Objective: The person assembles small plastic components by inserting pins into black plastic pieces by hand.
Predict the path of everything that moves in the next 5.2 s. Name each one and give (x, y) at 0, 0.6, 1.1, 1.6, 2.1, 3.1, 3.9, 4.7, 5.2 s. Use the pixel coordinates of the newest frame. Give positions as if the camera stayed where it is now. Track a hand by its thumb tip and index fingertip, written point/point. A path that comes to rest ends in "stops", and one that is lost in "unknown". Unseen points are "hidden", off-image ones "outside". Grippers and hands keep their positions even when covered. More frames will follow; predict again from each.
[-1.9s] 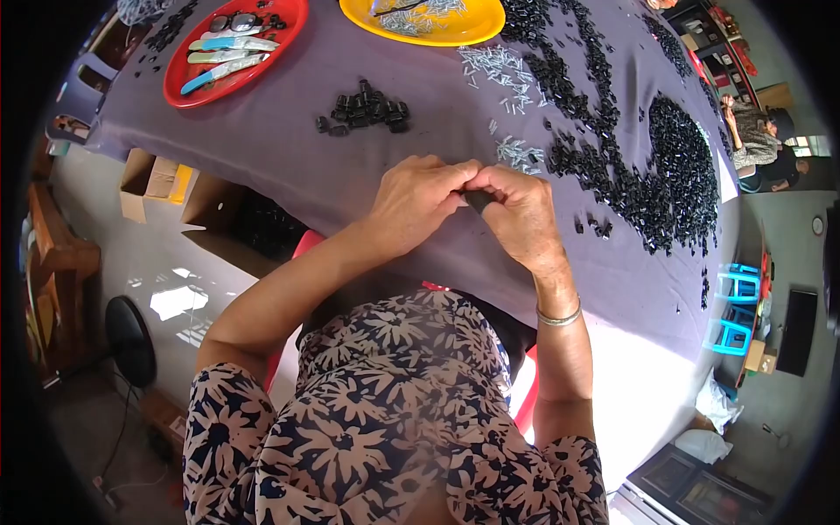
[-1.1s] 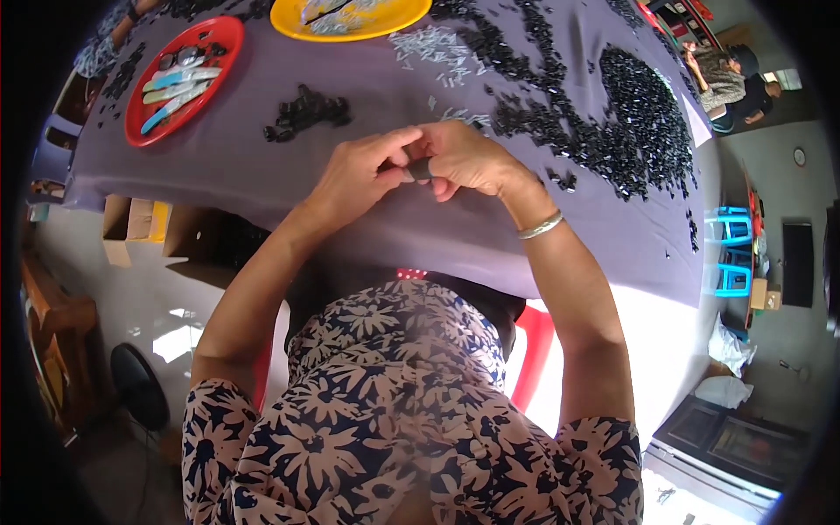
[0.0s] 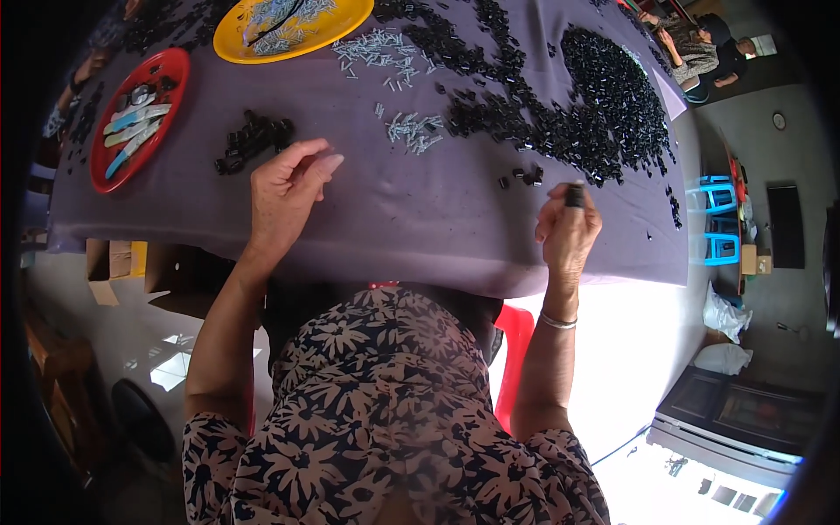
left hand: (334, 163)/(331, 148) (338, 160)/(340, 152) (339, 161)/(339, 152) (341, 161)/(341, 153) (340, 161)/(340, 153) (362, 188)/(366, 163) (369, 180)/(373, 168) stops
right hand: (566, 188)/(550, 189) (540, 137)/(522, 119) (520, 176)/(499, 135) (480, 165)/(461, 122) (485, 148)/(461, 121) (388, 184)/(373, 170) (469, 130)/(450, 118) (397, 157)/(386, 149) (388, 157)/(382, 149)

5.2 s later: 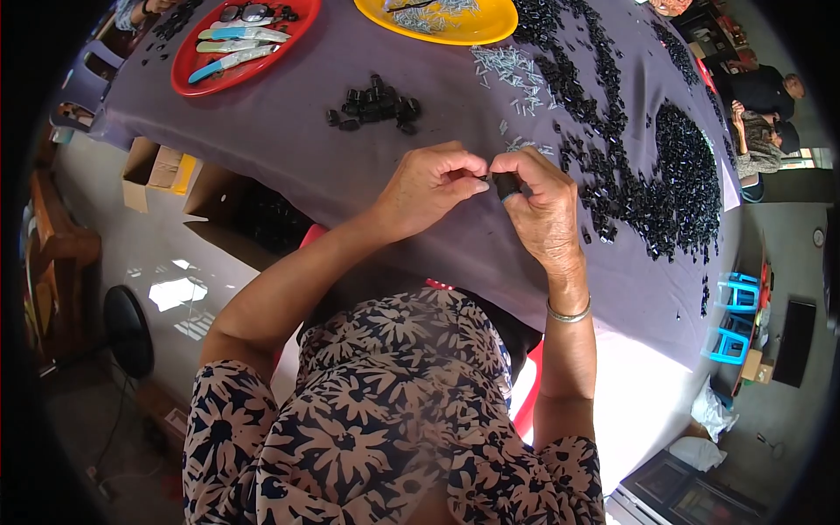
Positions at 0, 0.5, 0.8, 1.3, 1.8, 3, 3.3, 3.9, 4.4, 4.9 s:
left hand: (481, 186)/(486, 175) (475, 187)/(482, 178) (466, 186)/(466, 181) (463, 177)/(475, 168) (463, 178)/(474, 168) (480, 181)/(487, 168) (480, 182)/(486, 168) (479, 182)/(483, 167) (478, 187)/(486, 147) (480, 188)/(488, 140)
right hand: (502, 173)/(502, 165) (504, 182)/(491, 171) (501, 183)/(484, 164) (565, 233)/(560, 216) (594, 250)/(591, 228) (509, 173)/(505, 159) (506, 175)/(501, 160) (505, 173)/(495, 161) (505, 176)/(492, 164) (496, 183)/(486, 170)

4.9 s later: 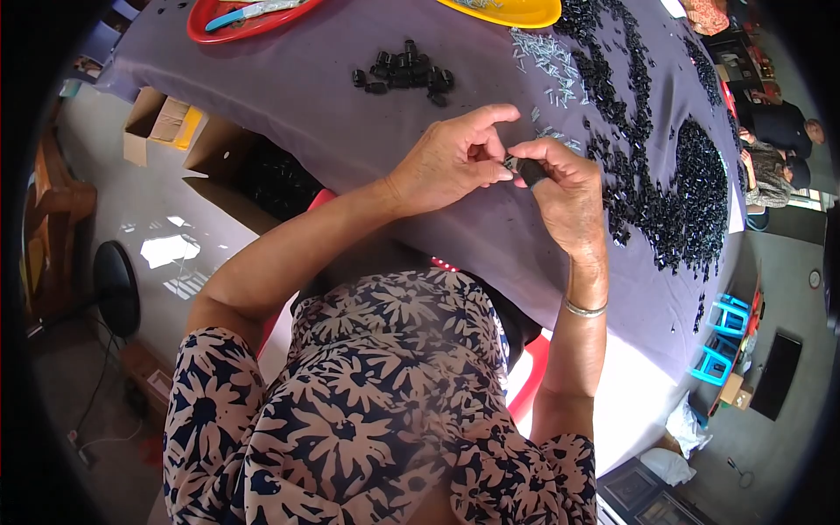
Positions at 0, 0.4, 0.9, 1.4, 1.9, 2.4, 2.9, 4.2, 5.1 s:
small black plastic piece: (509, 164) (507, 190) hidden hidden hidden hidden hidden hidden hidden
small black plastic piece: hidden hidden hidden hidden hidden hidden (528, 205) (507, 180) (511, 186)
left hand: (506, 172)/(520, 124) (501, 199)/(528, 163) (487, 195)/(522, 147) (488, 199)/(527, 144) (493, 190)/(516, 159) (440, 94)/(452, 73) (517, 212)/(516, 202) (501, 184)/(515, 144) (500, 188)/(523, 138)
right hand: (521, 169)/(513, 154) (520, 191)/(521, 181) (510, 195)/(510, 187) (503, 200)/(505, 198) (531, 206)/(513, 188) (614, 220)/(610, 198) (540, 237)/(537, 209) (577, 195)/(568, 165) (529, 186)/(527, 175)

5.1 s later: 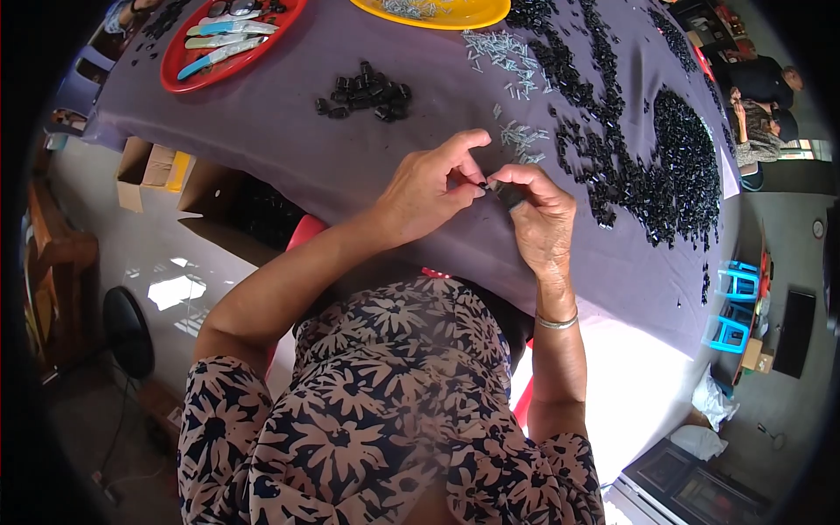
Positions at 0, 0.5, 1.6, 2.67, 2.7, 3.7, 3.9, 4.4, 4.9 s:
small black plastic piece: hidden hidden (618, 186) (555, 169) (550, 170) (503, 181) (501, 180) (493, 186) (495, 193)
left hand: (473, 190)/(487, 138) (471, 192)/(487, 139) (470, 185)/(485, 172) (475, 181)/(485, 153) (476, 182)/(486, 151) (475, 193)/(492, 147) (473, 193)/(493, 147) (476, 194)/(497, 147) (481, 204)/(504, 148)
right hand: (501, 183)/(497, 173) (494, 187)/(492, 176) (630, 193)/(623, 174) (558, 167)/(551, 162) (555, 169)/(546, 164) (513, 182)/(506, 169) (512, 180)/(509, 168) (502, 189)/(501, 174) (503, 192)/(505, 179)

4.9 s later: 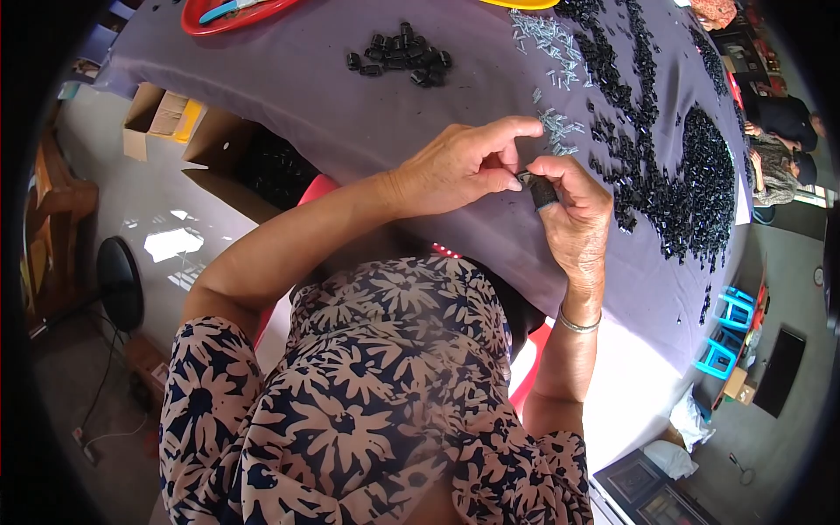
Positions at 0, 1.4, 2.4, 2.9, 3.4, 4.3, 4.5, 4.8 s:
small black plastic piece: hidden hidden hidden hidden (551, 184) (519, 180) (517, 174) (513, 174)
left hand: (508, 186)/(542, 132) (494, 187)/(531, 126) (490, 181)/(527, 140) (433, 79)/(441, 56) (505, 185)/(519, 153) (510, 187)/(526, 174) (510, 181)/(519, 169) (509, 180)/(518, 167)
right hand: (533, 177)/(538, 164) (508, 180)/(510, 182) (510, 181)/(503, 175) (617, 187)/(610, 160) (560, 188)/(564, 177) (544, 204)/(532, 185) (591, 177)/(581, 158) (579, 160)/(568, 145)

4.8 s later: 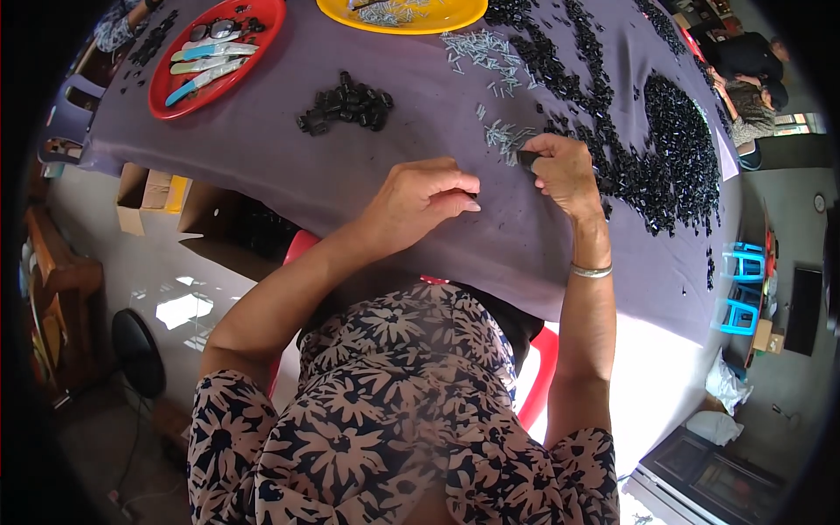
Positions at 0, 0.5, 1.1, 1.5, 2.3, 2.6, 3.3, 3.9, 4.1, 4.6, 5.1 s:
small black plastic piece: (472, 196) (473, 193) (473, 196) (472, 196) (477, 190) (476, 186) (473, 183) (467, 180) stops
small gray pin: hidden hidden hidden hidden hidden (488, 186) (478, 181) (471, 177) (472, 175) (472, 181) (470, 182)
left hand: (470, 202)/(475, 188) (468, 203)/(476, 188) (468, 205)/(478, 189) (468, 204)/(477, 189) (471, 199)/(479, 184) (472, 195)/(477, 182) (470, 191)/(473, 180) (461, 187)/(468, 179) stops
right hand: (541, 163)/(527, 152) (543, 157)/(534, 152) (552, 171)/(536, 146) (552, 158)/(538, 141) (548, 168)/(537, 164) (500, 178)/(494, 169) (485, 175)/(488, 172) (479, 184)/(478, 172) (502, 179)/(499, 167) (596, 195)/(586, 169) (631, 204)/(623, 179)

